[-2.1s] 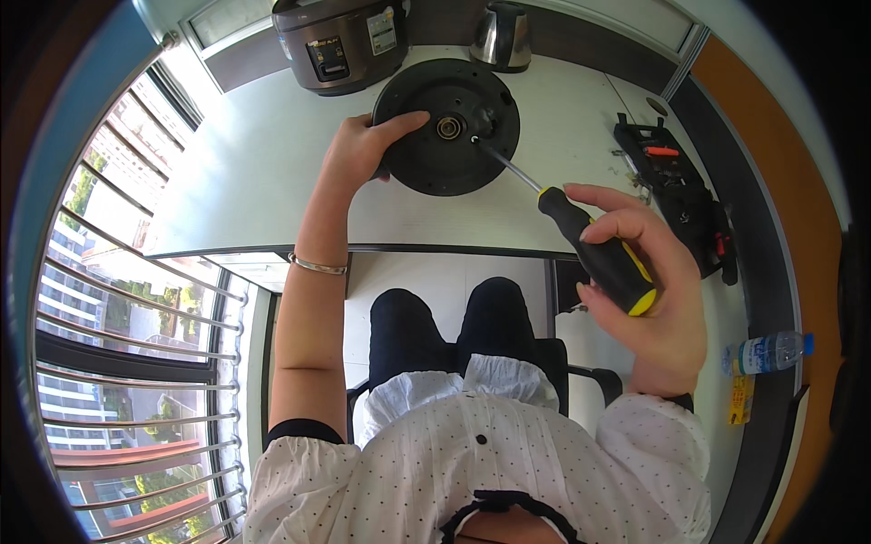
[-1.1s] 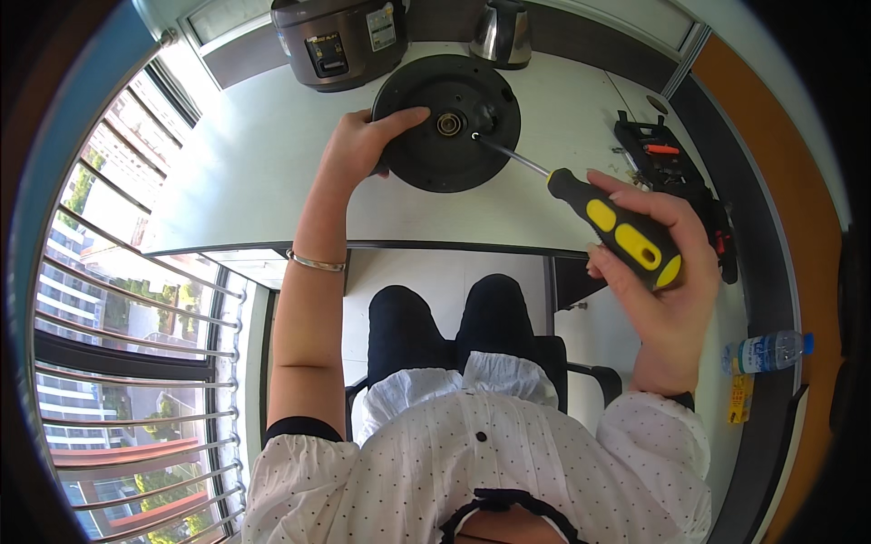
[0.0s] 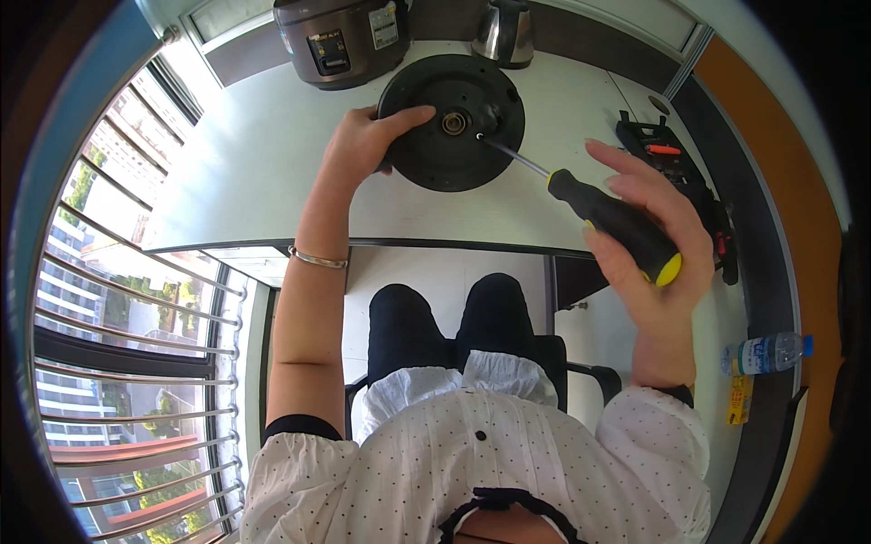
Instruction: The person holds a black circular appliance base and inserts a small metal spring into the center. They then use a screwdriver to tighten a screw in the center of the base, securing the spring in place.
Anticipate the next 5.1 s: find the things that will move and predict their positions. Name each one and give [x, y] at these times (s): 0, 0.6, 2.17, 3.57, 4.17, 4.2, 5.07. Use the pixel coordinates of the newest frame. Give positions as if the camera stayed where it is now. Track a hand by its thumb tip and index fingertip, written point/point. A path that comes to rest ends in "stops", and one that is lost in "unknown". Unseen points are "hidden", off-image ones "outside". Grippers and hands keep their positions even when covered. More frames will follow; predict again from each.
steel electric kettle with black circular base: [452, 122] [449, 122] [464, 140] [469, 141] stops
black and yellow screwdriver: [608, 220] [616, 209] [606, 260] [602, 273] [600, 275] stops
small silver screw: [479, 136] [475, 135] [496, 156] [502, 160] stops
left hand: [426, 111]/[405, 137] [426, 111]/[406, 137] [448, 132]/[413, 140] [456, 136]/[411, 140] [450, 137]/[417, 138] [450, 136]/[417, 138] [457, 139]/[417, 136]
right hand: [592, 242]/[609, 195] [607, 232]/[627, 195] [602, 269]/[616, 257] [587, 280]/[594, 253] [596, 260]/[587, 254] [595, 261]/[589, 252] [579, 267]/[592, 277]

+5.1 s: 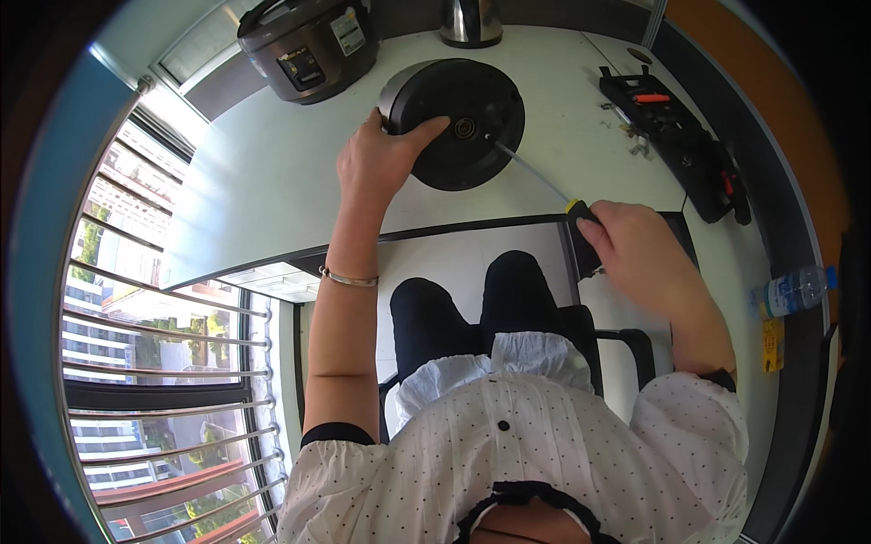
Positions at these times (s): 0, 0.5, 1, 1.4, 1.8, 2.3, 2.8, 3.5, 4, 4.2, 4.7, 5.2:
steel electric kettle with black circular base: [455, 125] [453, 125] [456, 126] [453, 124] [448, 122] [413, 115] [404, 117] [400, 123] [408, 126] [413, 125] [413, 127] [425, 118]
black and yellow screwdriver: [600, 235] [610, 239] [601, 250] [596, 254] [579, 262] [587, 212] [557, 168] [546, 147] [562, 155] stops
small silver screw: [487, 136] [488, 136] [490, 138] [489, 135] [484, 132] [441, 121] [431, 122] [426, 130] [434, 133] [439, 132] [441, 133] [457, 126]
left hand: [437, 124]/[400, 130] [435, 124]/[398, 128] [444, 126]/[393, 128] [442, 123]/[391, 130] [431, 118]/[395, 133] [385, 111]/[378, 128] [374, 115]/[370, 126] [375, 122]/[366, 126] [379, 123]/[372, 127] [382, 122]/[375, 129] [380, 125]/[379, 126] [398, 118]/[387, 125]
right hand: [582, 228]/[599, 237] [583, 218]/[583, 224] [578, 226]/[574, 243] [583, 211]/[556, 234] [578, 222]/[539, 241] [574, 213]/[583, 193] [555, 179]/[555, 150] [540, 148]/[542, 135] [598, 131]/[599, 123] [606, 129]/[605, 127] [599, 126]/[603, 127] [601, 99]/[597, 95]

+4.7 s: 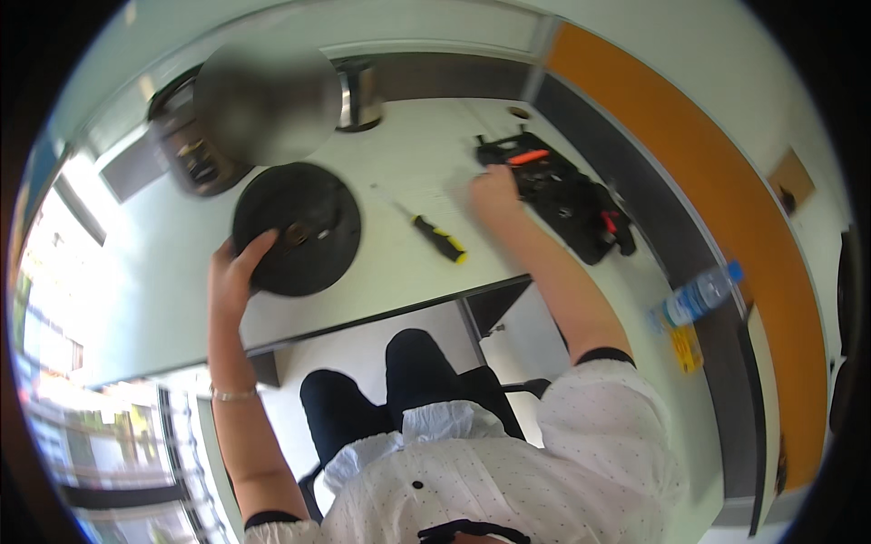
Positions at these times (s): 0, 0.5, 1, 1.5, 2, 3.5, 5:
steel electric kettle with black circular base: [297, 230] [308, 221] [310, 217] [309, 217] [308, 220] [309, 220] [294, 204]
small silver screw: [323, 234] [336, 226] [338, 221] [337, 221] [336, 224] [339, 226] hidden
small silver screw: hidden hidden [423, 185] [357, 189] [305, 195] [314, 196] [299, 175]
left hand: [266, 232]/[267, 229] [281, 225]/[275, 227] [283, 222]/[275, 229] [283, 221]/[274, 234] [286, 224]/[275, 235] [287, 226]/[276, 235] [273, 201]/[270, 233]
right hand: [481, 196]/[484, 196] [480, 171]/[475, 167] [428, 180]/[420, 183] [365, 203]/[359, 192] [316, 203]/[310, 193] [317, 200]/[321, 189] [296, 198]/[309, 126]

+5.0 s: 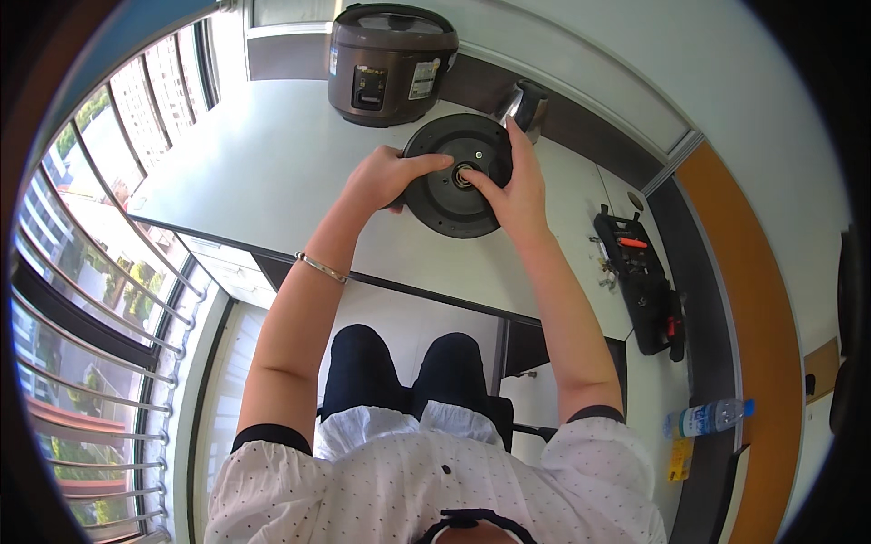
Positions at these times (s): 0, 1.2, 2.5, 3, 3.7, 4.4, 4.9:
steel electric kettle with black circular base: [460, 175] [469, 200] [458, 187] [454, 187] [465, 190] stops
black and yellow screwdriver: [547, 266] [547, 266] [555, 266] [559, 270] [634, 301] [554, 321] [552, 317]
small silver screw: hidden [489, 221] [479, 202] [482, 204] [486, 207] stops
small silver screw: [478, 155] [487, 187] [471, 167] [474, 169] [478, 172] [483, 177] [485, 179]
left hand: [447, 162]/[418, 185] [460, 193]/[423, 189] [440, 172]/[416, 190] [436, 174]/[418, 186] [444, 179]/[419, 190] [451, 184]/[418, 190] [451, 185]/[421, 191]
right hand: [466, 172]/[508, 124] [481, 199]/[501, 147] [544, 271]/[544, 249] [544, 281]/[539, 262] [612, 324]/[634, 293] [541, 345]/[550, 313] [539, 340]/[548, 308]

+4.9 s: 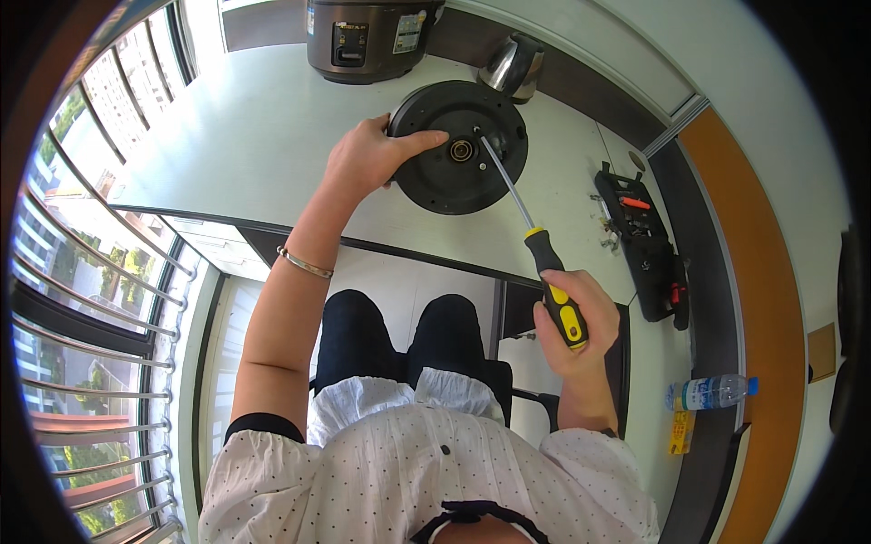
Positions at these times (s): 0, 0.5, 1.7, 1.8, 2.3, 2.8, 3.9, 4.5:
steel electric kettle with black circular base: [459, 147] [459, 150] [469, 169] stops
black and yellow screwdriver: [555, 284] [556, 284] [576, 301] [571, 302] [584, 296] [585, 302] [592, 303] [582, 305]
small silver screw: [482, 166] [483, 169] [492, 192] [490, 193] [497, 196] stops
small silver screw: [476, 129] [478, 131] [507, 164] stops
left hand: [439, 138]/[407, 147] [443, 141]/[407, 147] [466, 168]/[414, 135] [462, 168]/[408, 132] [471, 176]/[403, 132] stops
right hand: [539, 307]/[550, 272] [546, 307]/[551, 274] [563, 310]/[583, 288] [559, 308]/[577, 288] [569, 306]/[586, 280] [591, 287]/[576, 280] [595, 286]/[584, 269] [566, 315]/[575, 279]

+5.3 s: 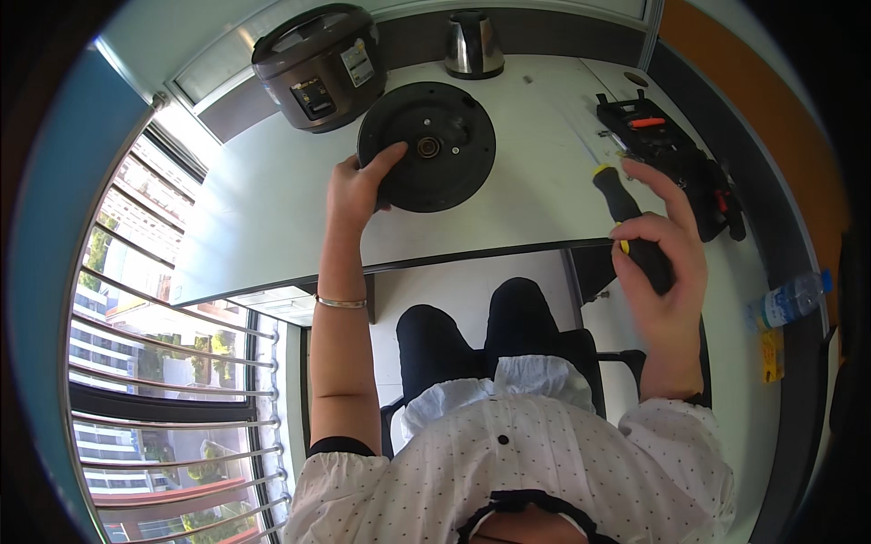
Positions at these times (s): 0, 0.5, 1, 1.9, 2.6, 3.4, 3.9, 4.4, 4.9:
steel electric kettle with black circular base: [427, 147] [431, 152] [427, 137] [437, 145] [440, 147] [451, 153] [457, 157] [459, 162] [460, 168]
black and yellow screwdriver: [630, 226] [652, 213] [589, 185] [602, 184] [585, 208] [565, 229] [571, 235] [554, 254] [581, 250]
small silver screw: [455, 150] [460, 156] [455, 140] [467, 149] [471, 151] [482, 159] [487, 167] [490, 172] [491, 180]
small silver screw: [426, 121] [432, 126] [427, 109] [441, 118] [420, 126] [427, 134] [433, 144] [437, 150] [462, 151]
left hand: [400, 146]/[390, 170] [403, 150]/[396, 173] [398, 133]/[390, 169] [411, 143]/[398, 173] [416, 145]/[397, 176] [427, 153]/[404, 172] [434, 159]/[404, 170] [440, 165]/[400, 167] [448, 172]/[404, 177]
right hand: [628, 260]/[625, 226] [642, 240]/[677, 191] [570, 203]/[592, 176] [576, 205]/[607, 179] [562, 224]/[586, 202] [543, 247]/[549, 222] [532, 262]/[606, 237] [529, 291]/[568, 267] [539, 258]/[611, 250]

